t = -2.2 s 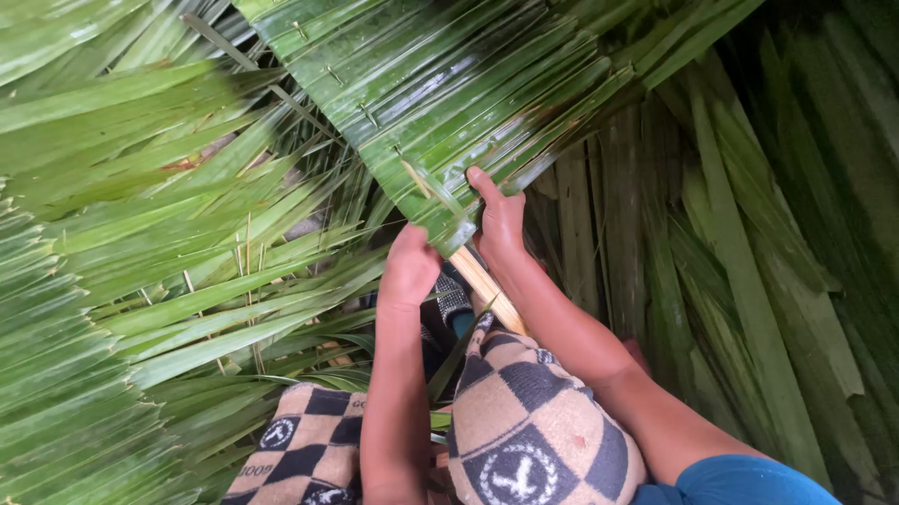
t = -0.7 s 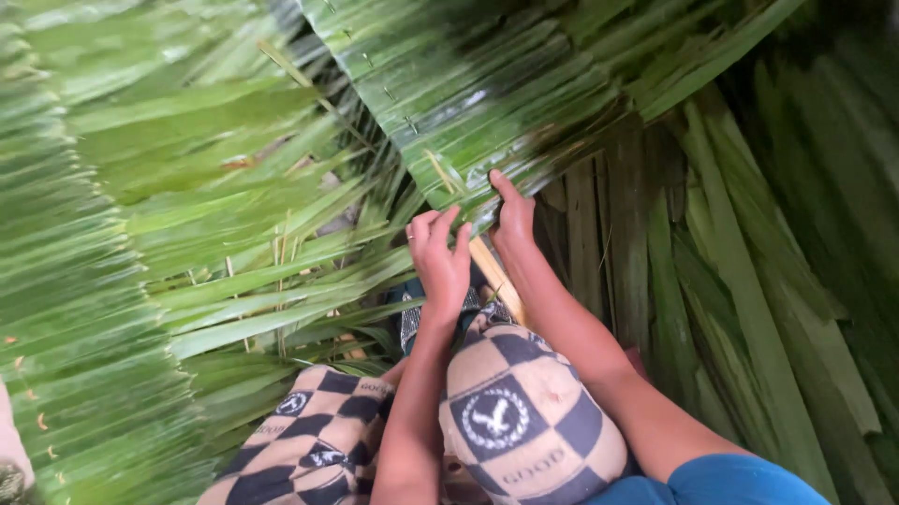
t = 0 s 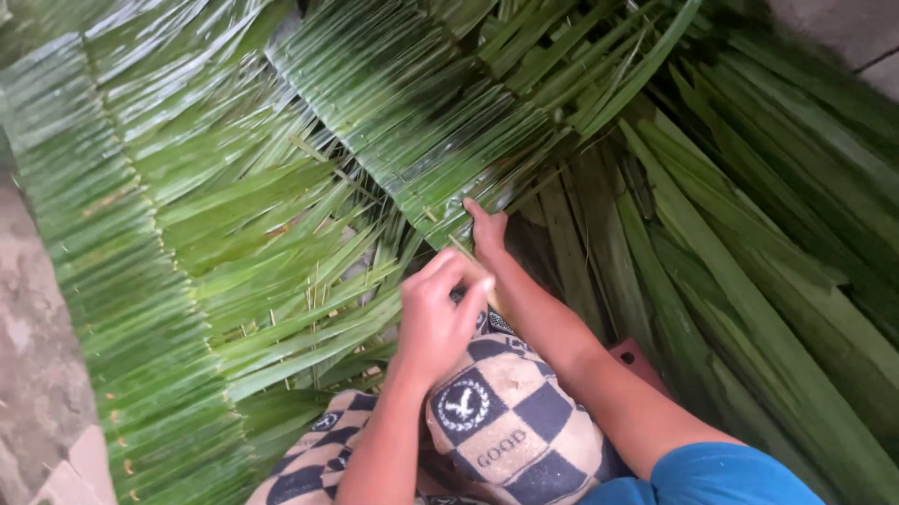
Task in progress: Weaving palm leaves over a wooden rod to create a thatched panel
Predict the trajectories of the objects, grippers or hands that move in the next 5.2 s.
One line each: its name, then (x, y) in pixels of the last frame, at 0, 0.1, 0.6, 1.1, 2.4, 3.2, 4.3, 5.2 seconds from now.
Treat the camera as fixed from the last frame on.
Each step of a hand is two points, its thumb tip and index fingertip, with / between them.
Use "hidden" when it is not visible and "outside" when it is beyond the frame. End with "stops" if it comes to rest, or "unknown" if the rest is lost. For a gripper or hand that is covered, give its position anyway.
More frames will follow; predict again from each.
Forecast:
woven palm leaf panel: (414, 112) (418, 108) (422, 89) (416, 88) (378, 128) (365, 134) (367, 90) (367, 90)
long wooden rod: (492, 295) (473, 277) (483, 275) (489, 275) (484, 276) hidden (536, 353) (536, 353)
long green palm leaf: hidden hidden hidden hidden hidden hidden (721, 351) (650, 453)
thin green stitching strip: (461, 250) (465, 277) (424, 226) (392, 186) (437, 183) (448, 222) (401, 119) (401, 119)
left hand: (493, 278)/(490, 292) (479, 342)/(482, 341) (456, 228)/(460, 233) (461, 222)/(464, 234) (449, 239)/(443, 231) (438, 225)/(442, 228) (342, 321)/(323, 285) (557, 426)/(515, 436)
right hand: (464, 200)/(478, 200) (468, 201)/(471, 206) (469, 185)/(485, 191) (468, 179)/(485, 184) (427, 231)/(425, 234) (431, 229)/(435, 248) (689, 321)/(692, 315) outside/(747, 500)

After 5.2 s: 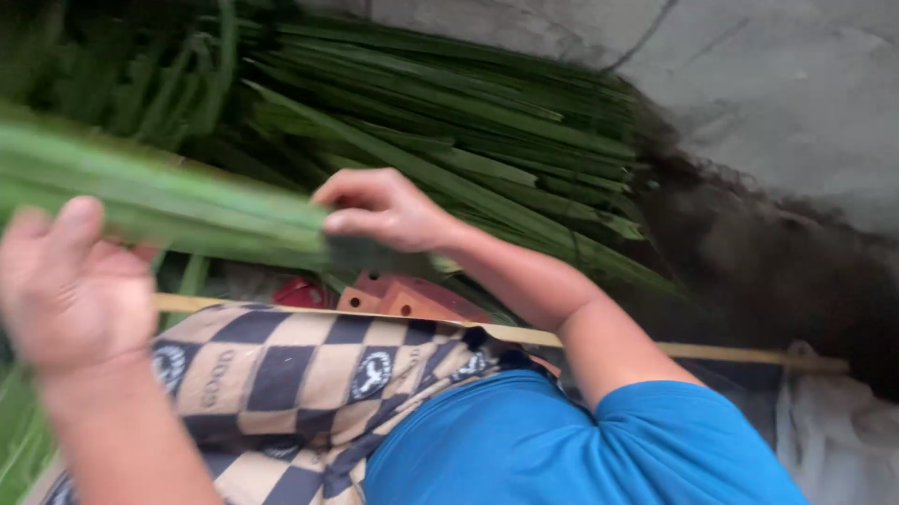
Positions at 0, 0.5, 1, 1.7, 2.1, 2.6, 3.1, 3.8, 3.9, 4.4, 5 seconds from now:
long green palm leaf: (176, 201) (194, 225) (204, 239) outside (106, 308) (101, 180) (153, 197) (181, 178) (183, 177) (161, 182) (177, 183)
long green palm leaf: (421, 171) (431, 201) (433, 102) outside (105, 249) (101, 61) (99, 130) (123, 164) (123, 156) (100, 145) (133, 167)
right hand: (331, 227)/(318, 214) (542, 251)/(541, 240) (463, 112)/(458, 96) outside (190, 258)/(136, 175) (91, 193)/(70, 142) (140, 241)/(148, 231) (178, 163)/(184, 157) (178, 157)/(182, 153) (152, 141)/(158, 142) (172, 147)/(179, 133)

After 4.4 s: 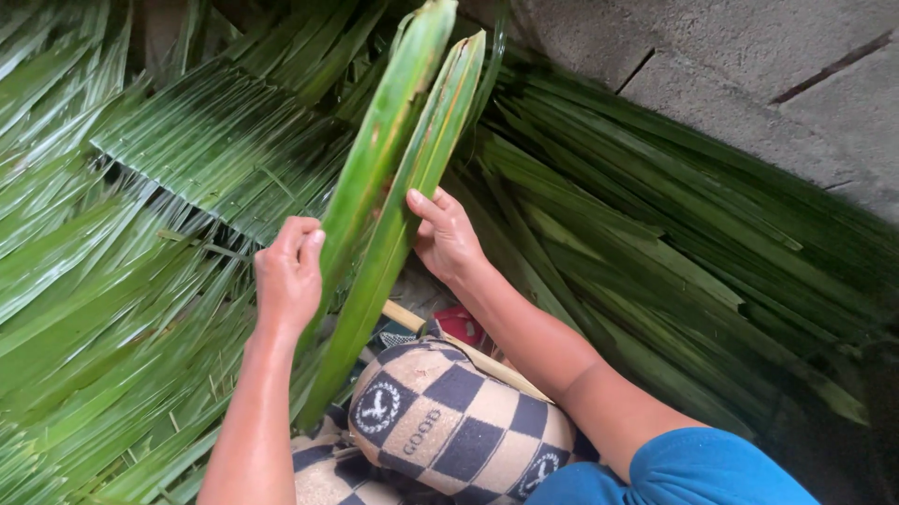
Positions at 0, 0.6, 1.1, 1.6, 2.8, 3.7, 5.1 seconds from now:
long green palm leaf: (396, 231) (403, 228) (402, 239) (393, 262) (400, 269) (400, 295) (379, 297)
long green palm leaf: (358, 182) (376, 207) (377, 218) (370, 241) (380, 249) (384, 278) (366, 289)
left hand: (309, 232)/(322, 233) (335, 248)/(345, 249) (336, 251)/(344, 251) (357, 316)/(336, 295) (364, 327)/(357, 301) (364, 349)/(359, 341) (362, 319)/(350, 309)
right hand: (406, 191)/(405, 188) (409, 188)/(415, 171) (419, 178)/(418, 175) (436, 177)/(439, 165) (404, 230)/(402, 222) (407, 254)/(415, 247) (393, 251)/(404, 248)

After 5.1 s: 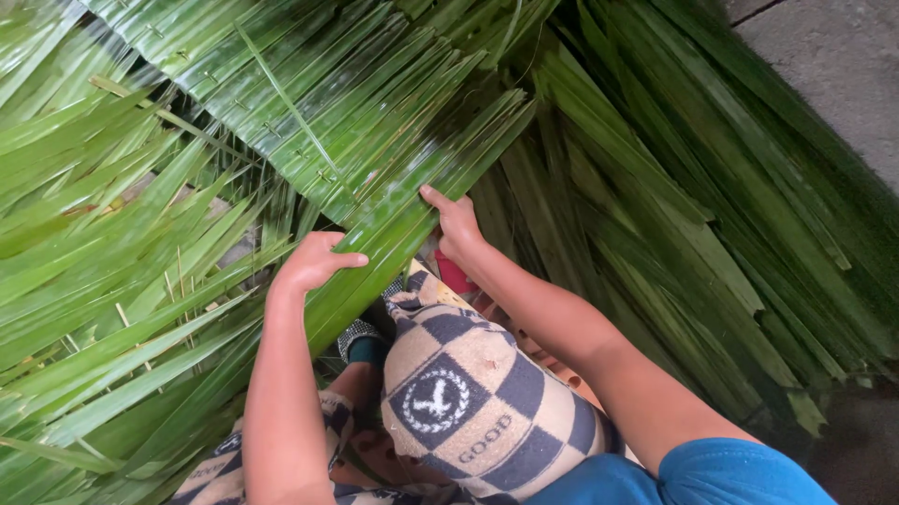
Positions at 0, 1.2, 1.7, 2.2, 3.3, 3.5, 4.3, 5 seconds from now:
left hand: (374, 266)/(353, 245) (361, 266)/(343, 244) (368, 268)/(347, 246) (368, 268)/(351, 235) (389, 279)/(355, 247) (390, 277)/(357, 245) (398, 278)/(363, 259) (385, 220)/(379, 219)
right hand: (422, 189)/(431, 187) (407, 200)/(420, 198) (385, 219)/(406, 211) (390, 219)/(408, 216) (391, 222)/(403, 218) (395, 220)/(409, 219) (393, 210)/(412, 210) (403, 205)/(420, 205)

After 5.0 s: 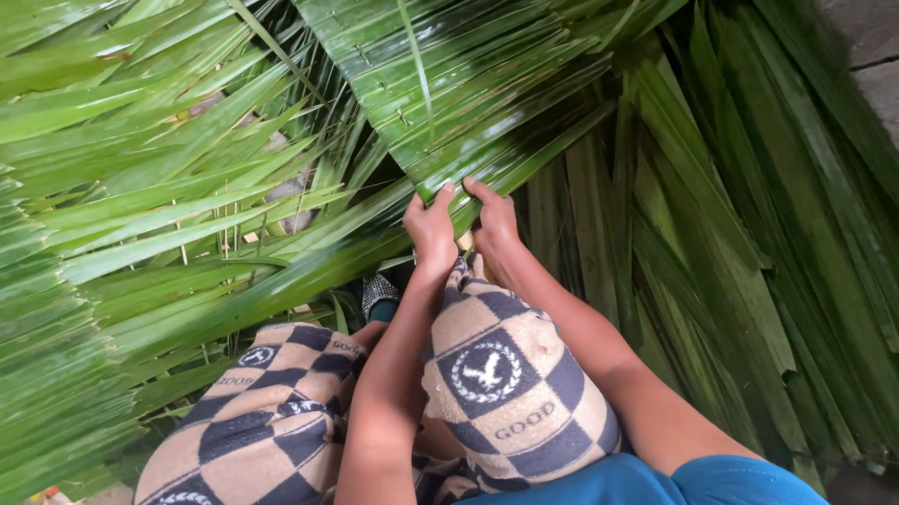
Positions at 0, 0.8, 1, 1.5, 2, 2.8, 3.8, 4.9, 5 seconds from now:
long green palm leaf: (457, 194) (534, 163) (538, 157) (529, 143) (527, 150) (528, 164) (513, 146) (500, 136) (498, 136)
long green palm leaf: (445, 177) (529, 150) (530, 145) (520, 131) (518, 138) (521, 150) (504, 132) (491, 126) (489, 126)
left hand: (449, 186)/(441, 183) (449, 192)/(447, 184) (445, 193)/(443, 186) (443, 187)/(438, 184) (442, 176)/(433, 177) (441, 206)/(439, 201) (433, 183)/(425, 180) (422, 177)/(431, 184) (424, 176)/(431, 184)
right hand: (467, 175)/(479, 181) (758, 49)/(745, 14) (871, 99)/(853, 67) (481, 177)/(485, 185) (471, 185)/(482, 183) (496, 170)/(497, 184) (479, 174)/(490, 173) (462, 151)/(478, 162) (460, 152)/(477, 161)

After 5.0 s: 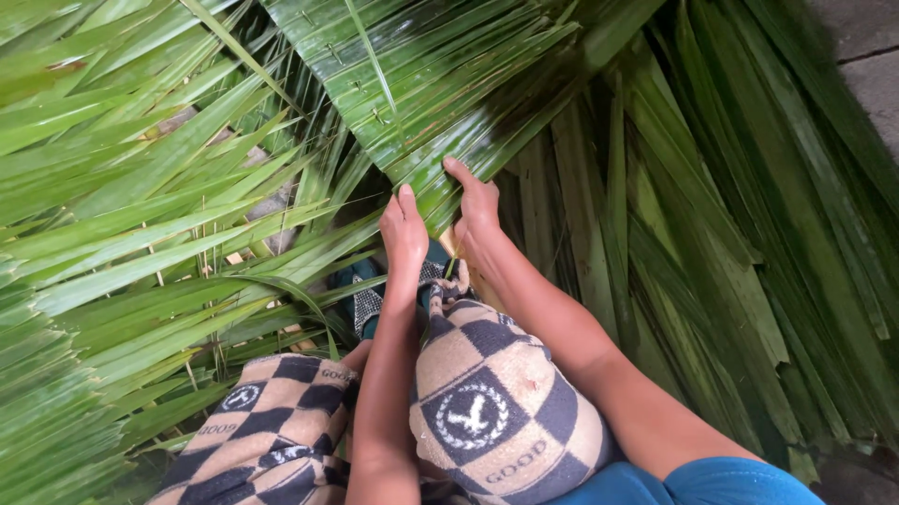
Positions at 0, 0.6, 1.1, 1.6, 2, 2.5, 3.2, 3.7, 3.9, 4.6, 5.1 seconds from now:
woven palm leaf panel: (421, 70) (450, 89) (441, 111) (464, 90) (468, 87) (474, 84) (454, 92) (466, 57) (449, 18) (445, 32) (445, 50)
long wooden rod: (464, 264) (493, 284) (501, 315) (526, 292) (538, 289) (535, 293) (522, 279) (522, 270) (532, 263) hidden hidden
long green palm leaf: (485, 140) (524, 171) (542, 188) (550, 186) (547, 181) (554, 178) (546, 178) (552, 183) (563, 184) stops
long green palm leaf: (475, 130) (513, 157) (529, 175) (539, 173) (537, 169) (543, 166) (536, 166) (543, 170) (554, 171) stops
thin green stitching strip: (374, 60) (374, 60) (374, 60) (374, 60) (374, 60) (374, 60) (374, 60) (374, 60) (374, 60) (526, 137) (517, 160)
left hand: (407, 186)/(416, 192) (436, 221)/(447, 232) (447, 248)/(455, 269) (428, 196)/(431, 213) (445, 228)/(441, 233) (455, 237)/(446, 230) (455, 243)/(450, 234) (379, 71)/(374, 21) outside (467, 130)/(463, 143) (459, 184)/(450, 189)
right hand: (445, 158)/(464, 166) (492, 187)/(502, 195) (503, 214)/(511, 218) (510, 209)/(523, 214) (516, 192)/(520, 205) (507, 205)/(522, 211) (502, 202)/(516, 207) (516, 207)/(507, 207) (521, 217)/(514, 215) (528, 215)/(536, 215) (525, 216)/(534, 215)

